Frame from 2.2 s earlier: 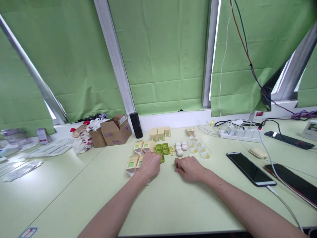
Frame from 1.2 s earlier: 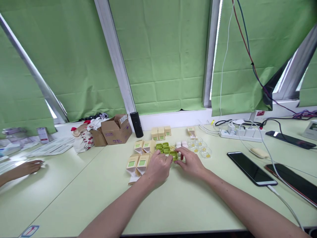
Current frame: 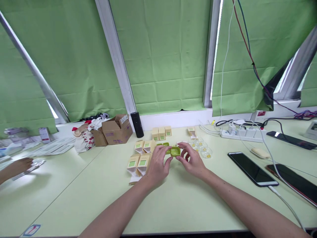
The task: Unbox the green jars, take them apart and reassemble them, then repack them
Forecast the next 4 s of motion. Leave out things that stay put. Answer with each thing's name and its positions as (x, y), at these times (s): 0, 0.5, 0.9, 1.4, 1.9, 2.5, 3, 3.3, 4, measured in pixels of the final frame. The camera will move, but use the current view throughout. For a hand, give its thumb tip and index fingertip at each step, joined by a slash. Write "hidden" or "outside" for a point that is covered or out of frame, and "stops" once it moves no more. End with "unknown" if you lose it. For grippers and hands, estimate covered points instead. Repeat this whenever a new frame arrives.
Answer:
green plastic jar lid shell: (175, 151) (174, 151) (174, 151) (174, 152) (175, 151) (175, 151) (174, 156) (168, 150) (168, 148)
left hand: (170, 157)/(172, 148) (170, 155)/(171, 148) (171, 154)/(170, 151) (170, 153)/(170, 153) (168, 153)/(170, 153) (171, 156)/(171, 152) (172, 159)/(178, 150) (169, 154)/(168, 145) (169, 153)/(165, 144)
right hand: (178, 157)/(178, 146) (178, 156)/(177, 146) (178, 158)/(176, 146) (177, 158)/(175, 148) (177, 157)/(176, 147) (178, 154)/(176, 148) (175, 156)/(173, 150) (178, 156)/(174, 154) (174, 163)/(172, 160)

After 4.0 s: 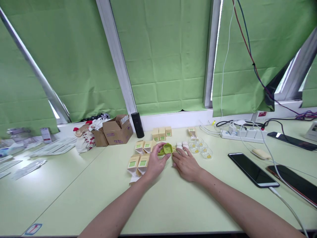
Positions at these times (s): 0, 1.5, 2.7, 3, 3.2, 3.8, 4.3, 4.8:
green plastic jar lid shell: (168, 149) (169, 151) (171, 152) (172, 153) (172, 154) (174, 156) (174, 158) (174, 159)
left hand: (169, 153)/(166, 145) (170, 155)/(167, 146) (173, 157)/(170, 148) (173, 158)/(172, 148) (174, 159)/(172, 149) (175, 162)/(175, 152) stops
right hand: (174, 164)/(172, 161) (181, 148)/(178, 150) (178, 153)/(180, 150) (179, 154)/(177, 151) (179, 154)/(176, 152) (180, 155)/(176, 155) (180, 156)/(176, 158) (181, 158)/(177, 161)

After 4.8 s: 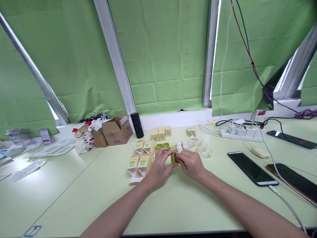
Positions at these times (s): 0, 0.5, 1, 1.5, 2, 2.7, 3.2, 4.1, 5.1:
green plastic jar lid shell: (174, 159) (173, 156) (173, 155) stops
left hand: (175, 163)/(176, 153) (174, 162)/(175, 151) (176, 161)/(173, 148) (170, 154)/(171, 155) (171, 154)/(171, 157) (171, 153)/(170, 157) (171, 153)/(170, 157) (171, 153)/(169, 157) (172, 159)/(173, 149)
right hand: (180, 157)/(176, 160) (180, 160)/(174, 157) (179, 160)/(173, 148) (180, 157)/(175, 147) (179, 159)/(174, 150) (178, 158)/(174, 149) (179, 158)/(174, 149) (179, 158)/(175, 148) (179, 158)/(173, 156)

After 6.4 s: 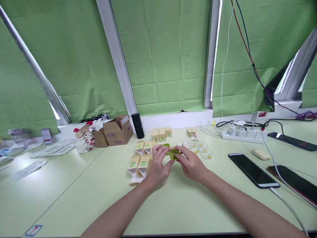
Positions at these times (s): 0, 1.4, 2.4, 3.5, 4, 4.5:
green plastic jar lid shell: (174, 154) (174, 152) (175, 152) (169, 151) stops
left hand: (172, 160)/(173, 150) (171, 156)/(171, 151) (173, 158)/(170, 149) (171, 157)/(167, 147) stops
right hand: (180, 158)/(173, 157) (180, 156)/(176, 148) (179, 157)/(176, 147) (187, 153)/(181, 149) (185, 155)/(182, 153) (182, 153)/(181, 150)

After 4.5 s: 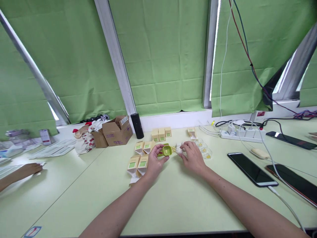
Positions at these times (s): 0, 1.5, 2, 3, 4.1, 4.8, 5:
green plastic jar lid shell: (167, 151) (167, 151) (167, 151) (171, 154) stops
left hand: (169, 157)/(164, 147) (169, 157)/(165, 147) (167, 157)/(165, 147) (172, 160)/(171, 149) (173, 161)/(173, 150) (173, 160)/(173, 148) (172, 158)/(172, 147)
right hand: (181, 153)/(180, 150) (178, 153)/(179, 149) (178, 154)/(177, 148) (176, 154)/(176, 153) (176, 156)/(177, 157) (176, 153)/(173, 150) (176, 153)/(175, 150)

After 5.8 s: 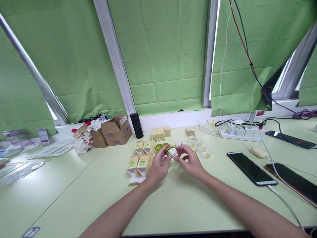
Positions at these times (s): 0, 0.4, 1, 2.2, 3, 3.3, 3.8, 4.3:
green plastic jar lid shell: (169, 150) (171, 154) (170, 153) (171, 155) (172, 152) (172, 152) (174, 150) (174, 156)
white inner cap: (173, 152) (174, 156) (174, 156) (174, 156) (174, 154) (174, 151) (177, 147) hidden
right hand: (174, 157)/(175, 151) (175, 160)/(170, 152) (176, 159)/(170, 152) (178, 159)/(171, 155) (178, 159)/(173, 149) (177, 157)/(176, 148) (178, 150)/(177, 147) (178, 149)/(176, 155)

